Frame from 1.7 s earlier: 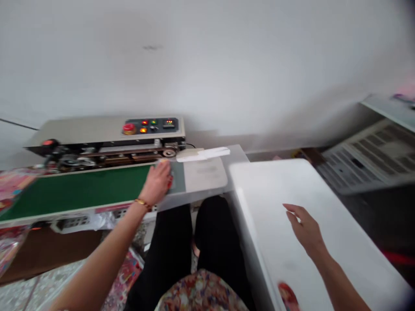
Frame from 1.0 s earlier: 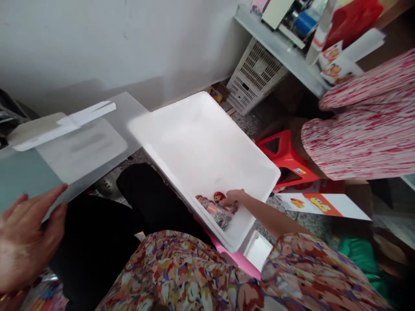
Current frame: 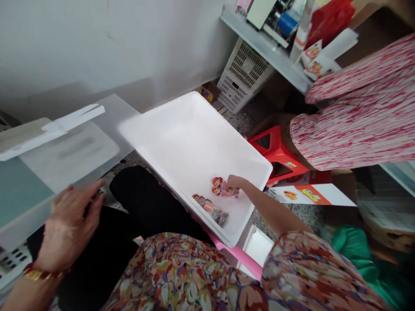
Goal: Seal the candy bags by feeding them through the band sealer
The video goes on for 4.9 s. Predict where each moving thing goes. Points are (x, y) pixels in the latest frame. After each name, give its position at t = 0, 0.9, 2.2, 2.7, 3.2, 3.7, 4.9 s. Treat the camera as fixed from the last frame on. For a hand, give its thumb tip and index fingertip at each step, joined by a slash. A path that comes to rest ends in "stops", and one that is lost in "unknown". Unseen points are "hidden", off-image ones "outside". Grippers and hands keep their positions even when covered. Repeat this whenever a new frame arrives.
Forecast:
bunch of red cartoon candy bags: hidden (2, 160) (33, 166) (39, 162) (27, 165) (28, 168) hidden
red cartoon candy bag: hidden hidden (5, 190) outside outside hidden hidden
red cartoon candy bag: hidden hidden hidden (16, 175) outside outside hidden
red cartoon candy bag: hidden hidden hidden hidden (35, 173) outside hidden
left hand: (106, 198)/(109, 180) (41, 165)/(64, 163) outside (36, 173)/(29, 155) (3, 185)/(9, 167) outside unknown

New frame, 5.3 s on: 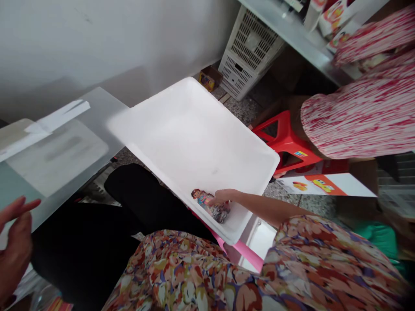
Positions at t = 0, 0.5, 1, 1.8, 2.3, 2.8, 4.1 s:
bunch of blue-pink cartoon candy bags: (211, 205) (211, 205) (211, 205) (211, 198) (130, 167) (2, 144) (31, 170)
right hand: (207, 205)/(219, 205) (207, 211)/(212, 202) (208, 210)/(211, 203) (211, 199)/(214, 195) (124, 169)/(132, 164) outside/(56, 154) (6, 150)/outside

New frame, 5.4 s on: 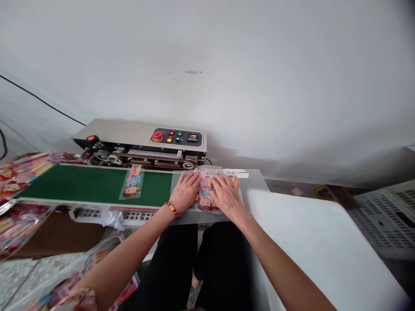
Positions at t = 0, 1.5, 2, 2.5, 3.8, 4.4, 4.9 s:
bunch of blue-pink cartoon candy bags: (209, 192) (217, 194) (215, 192) (214, 192) (225, 193) (226, 190) (219, 193)
blue-pink cartoon candy bag: hidden (197, 190) (154, 183) (154, 183) hidden hidden hidden
blue-pink cartoon candy bag: hidden hidden (200, 190) (171, 184) hidden hidden hidden
blue-pink cartoon candy bag: hidden hidden hidden (205, 192) (122, 181) (122, 181) hidden
blue-pink cartoon candy bag: hidden hidden hidden hidden (194, 188) (141, 182) (141, 182)
blue-pink cartoon candy bag: hidden hidden hidden hidden hidden (209, 190) (166, 184)
left hand: (198, 188)/(203, 178) (198, 190)/(204, 178) (197, 188)/(201, 179) (182, 185)/(187, 177) (193, 189)/(197, 180) (206, 192)/(210, 183) (176, 186)/(182, 178)
right hand: (211, 187)/(208, 180) (215, 187)/(211, 179) (207, 182)/(203, 175) (212, 187)/(208, 180) (222, 190)/(219, 180) (220, 187)/(217, 178) (204, 186)/(203, 179)

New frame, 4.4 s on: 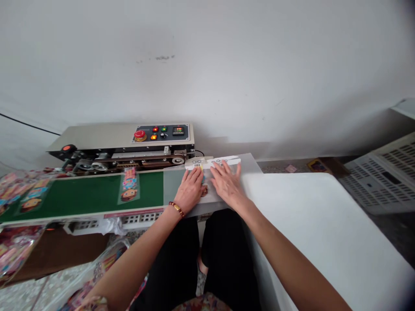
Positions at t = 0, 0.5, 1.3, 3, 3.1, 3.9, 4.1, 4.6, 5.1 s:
bunch of blue-pink cartoon candy bags: (219, 180) (213, 183) (198, 182) hidden hidden hidden hidden hidden hidden
blue-pink cartoon candy bag: (200, 182) (156, 184) (64, 190) hidden hidden hidden hidden hidden hidden
blue-pink cartoon candy bag: hidden (198, 183) (161, 183) hidden hidden hidden hidden hidden hidden
bunch of blue-pink cartoon candy bags: hidden hidden hidden outside outside (250, 221) (243, 206) (222, 179) (208, 179)
left hand: (200, 185)/(202, 175) (168, 184)/(173, 175) (173, 182)/(178, 174) unknown
right hand: (213, 177)/(209, 169) (197, 179)/(195, 172) (198, 182)/(197, 171) outside outside (245, 211)/(245, 217) (237, 196)/(235, 209) (232, 174)/(227, 171) (207, 172)/(218, 169)

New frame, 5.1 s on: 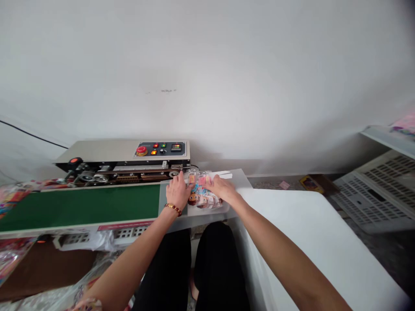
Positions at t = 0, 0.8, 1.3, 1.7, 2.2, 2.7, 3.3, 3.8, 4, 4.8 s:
bunch of blue-pink cartoon candy bags: (202, 192) (195, 194) (200, 195) (201, 193) (198, 193) (207, 194) (210, 200) (204, 194) (210, 195) (214, 198)
blue-pink cartoon candy bag: hidden (164, 195) (107, 199) (107, 199) (107, 199) hidden hidden hidden hidden hidden
blue-pink cartoon candy bag: hidden hidden (181, 195) (141, 196) (141, 196) (141, 196) hidden hidden hidden hidden
blue-pink cartoon candy bag: hidden hidden hidden (189, 195) (169, 196) (111, 197) (111, 197) hidden hidden hidden
blue-pink cartoon candy bag: hidden hidden hidden hidden (191, 195) (190, 194) (188, 196) (152, 196) (127, 197) (127, 197)
left hand: (190, 183)/(186, 175) (167, 191)/(172, 184) (181, 196)/(186, 182) (176, 194)/(183, 184) (167, 195)/(171, 184) (194, 195)/(197, 184) (190, 196)/(193, 184) (162, 195)/(169, 186) (188, 200)/(193, 190) (192, 196)/(185, 178)
right hand: (200, 186)/(211, 183) (191, 191)/(190, 183) (199, 192)/(196, 183) (192, 190)/(189, 184) (192, 192)/(189, 183) (200, 185)/(196, 183) (205, 181)/(200, 180) (192, 188)/(185, 185) (202, 185)/(196, 182) (196, 179)/(191, 179)

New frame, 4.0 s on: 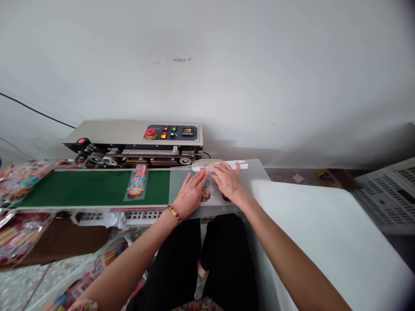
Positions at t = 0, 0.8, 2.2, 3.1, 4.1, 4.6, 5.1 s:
blue-pink cartoon candy bag: (204, 187) (202, 187) (204, 199) (201, 194) (201, 199) (203, 202) (201, 188)
left hand: (199, 189)/(205, 179) (203, 185)/(197, 166) (202, 178)/(204, 181) (209, 189)/(207, 190) (212, 191)/(208, 195) (213, 193)/(210, 195) (204, 173)/(201, 174)
right hand: (215, 174)/(208, 171) (209, 167)/(203, 167) (208, 176)/(208, 180) (211, 173)/(208, 178) (213, 180)/(212, 182) (208, 178)/(209, 179) (236, 160)/(238, 164)

